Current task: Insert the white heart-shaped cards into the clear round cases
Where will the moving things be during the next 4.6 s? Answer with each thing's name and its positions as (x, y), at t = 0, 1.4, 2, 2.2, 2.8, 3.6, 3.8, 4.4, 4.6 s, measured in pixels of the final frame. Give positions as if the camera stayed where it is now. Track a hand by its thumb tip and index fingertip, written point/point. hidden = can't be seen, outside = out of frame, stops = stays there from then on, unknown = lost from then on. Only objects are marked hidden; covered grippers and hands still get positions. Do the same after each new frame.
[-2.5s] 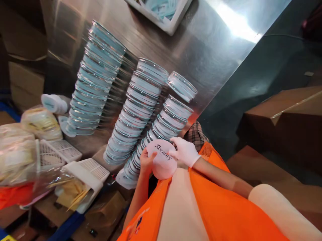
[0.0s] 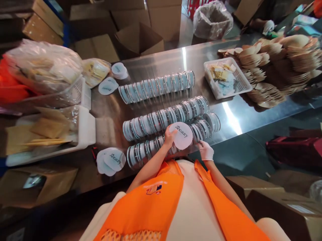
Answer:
stack of white heart-shaped cards: (181, 135) (180, 150) (181, 155) (183, 157) (160, 141) (162, 142) (162, 142) (162, 143) (161, 146)
white heart-shaped card: hidden (182, 144) (182, 147) (185, 149) (188, 140) (182, 137) (179, 138) hidden hidden
left hand: (177, 130)/(173, 125) (175, 143)/(174, 140) (177, 153)/(175, 149) (179, 155)/(178, 151) (154, 139)/(152, 137) (157, 139)/(156, 137) (157, 140)/(156, 137) (157, 140)/(155, 138) (157, 142)/(155, 141)
right hand: (198, 142)/(198, 141) (191, 144)/(190, 135) (192, 145)/(188, 138) (196, 146)/(193, 144) (193, 143)/(192, 143) (186, 138)/(188, 141) (183, 141)/(182, 141) (179, 150)/(180, 151) (179, 146)/(180, 143)

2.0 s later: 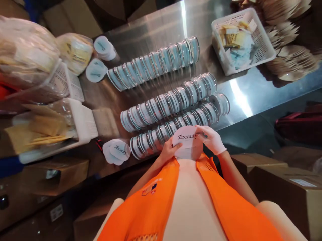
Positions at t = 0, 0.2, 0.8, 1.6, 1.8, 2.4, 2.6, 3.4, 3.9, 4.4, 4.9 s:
stack of white heart-shaped cards: (187, 145) (189, 147) (163, 131) (166, 131) (166, 132) (165, 132) (165, 136) (148, 131) (153, 132) (154, 131) (150, 143)
white heart-shaped card: (188, 137) (190, 139) (193, 129) (186, 126) (184, 126) hidden hidden hidden hidden hidden hidden
left hand: (182, 144)/(180, 138) (184, 146)/(183, 140) (156, 130)/(155, 127) (160, 130)/(159, 126) (159, 130)/(159, 126) (159, 130)/(158, 127) (159, 133)/(158, 131) (138, 134)/(138, 129) (141, 134)/(142, 129) (142, 134)/(142, 129) (140, 136)/(142, 132)
right hand: (198, 135)/(194, 126) (202, 135)/(199, 133) (200, 132)/(198, 131) (191, 127)/(193, 130) (188, 129)/(187, 129) (185, 138)/(185, 139) (184, 136)/(185, 132) (187, 137)/(188, 136) (178, 133)/(178, 133) (179, 142)/(178, 141) (168, 127)/(167, 127)

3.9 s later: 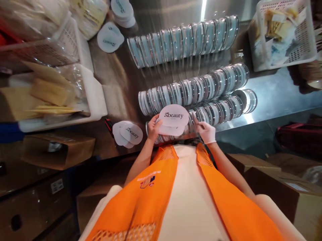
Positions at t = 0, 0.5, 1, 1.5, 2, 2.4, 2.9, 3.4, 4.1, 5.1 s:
stack of white heart-shaped cards: (173, 120) (174, 119) (169, 131) (164, 124) (166, 123) (167, 125) (165, 142) (157, 146) (158, 138) (148, 146)
white heart-shaped card: hidden hidden (180, 118) (193, 127) (186, 126) hidden hidden hidden hidden hidden
white heart-shaped card: hidden hidden hidden hidden hidden hidden (168, 133) (183, 131) (178, 135) hidden
left hand: (162, 120)/(160, 115) (162, 120)/(160, 115) (161, 122)/(161, 118) (155, 123)/(154, 117) (157, 121)/(157, 119) (159, 122)/(158, 119) (158, 135)/(157, 131) (151, 140)/(153, 133) (152, 131)/(155, 127) (144, 139)/(148, 132)
right hand: (198, 125)/(196, 125) (196, 135)/(193, 134) (196, 117)/(193, 116) (200, 128)/(201, 131) (187, 131)/(185, 129) (185, 132)/(186, 135) (178, 126)/(177, 127) (192, 137)/(192, 137) (177, 136)/(175, 134) (178, 134)/(177, 133)

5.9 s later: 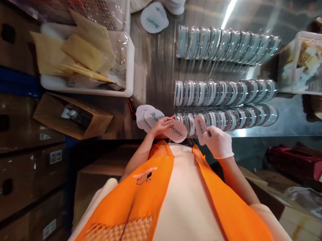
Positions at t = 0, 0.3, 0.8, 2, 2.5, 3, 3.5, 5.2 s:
stack of white heart-shaped cards: (175, 131) (177, 132) (175, 132) (165, 134) (167, 135) (164, 134) (166, 135) (152, 124)
white heart-shaped card: (201, 128) (198, 128) (190, 130) hidden hidden hidden hidden hidden
white heart-shaped card: hidden hidden hidden (187, 133) (180, 126) (178, 124) hidden hidden
right hand: (207, 131)/(206, 134) (204, 131)/(205, 135) (190, 132)/(187, 132) (192, 132)/(192, 135) (182, 131)/(179, 130) (177, 130)/(175, 124) (177, 120)/(169, 121) unknown

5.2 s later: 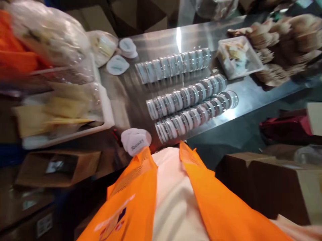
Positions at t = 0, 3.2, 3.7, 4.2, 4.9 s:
row of clear round cases: (174, 66) hidden (208, 123) (199, 116) (192, 121)

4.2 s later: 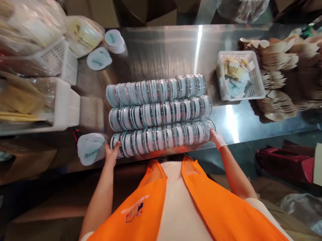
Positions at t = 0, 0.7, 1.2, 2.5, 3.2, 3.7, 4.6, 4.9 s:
left hand: (119, 141)/(111, 141) (201, 143)/(207, 132) (201, 143)/(207, 132) (195, 142)/(199, 133) (195, 142)/(199, 132) (185, 143)/(188, 132) (185, 142)/(188, 132) (175, 143)/(177, 132)

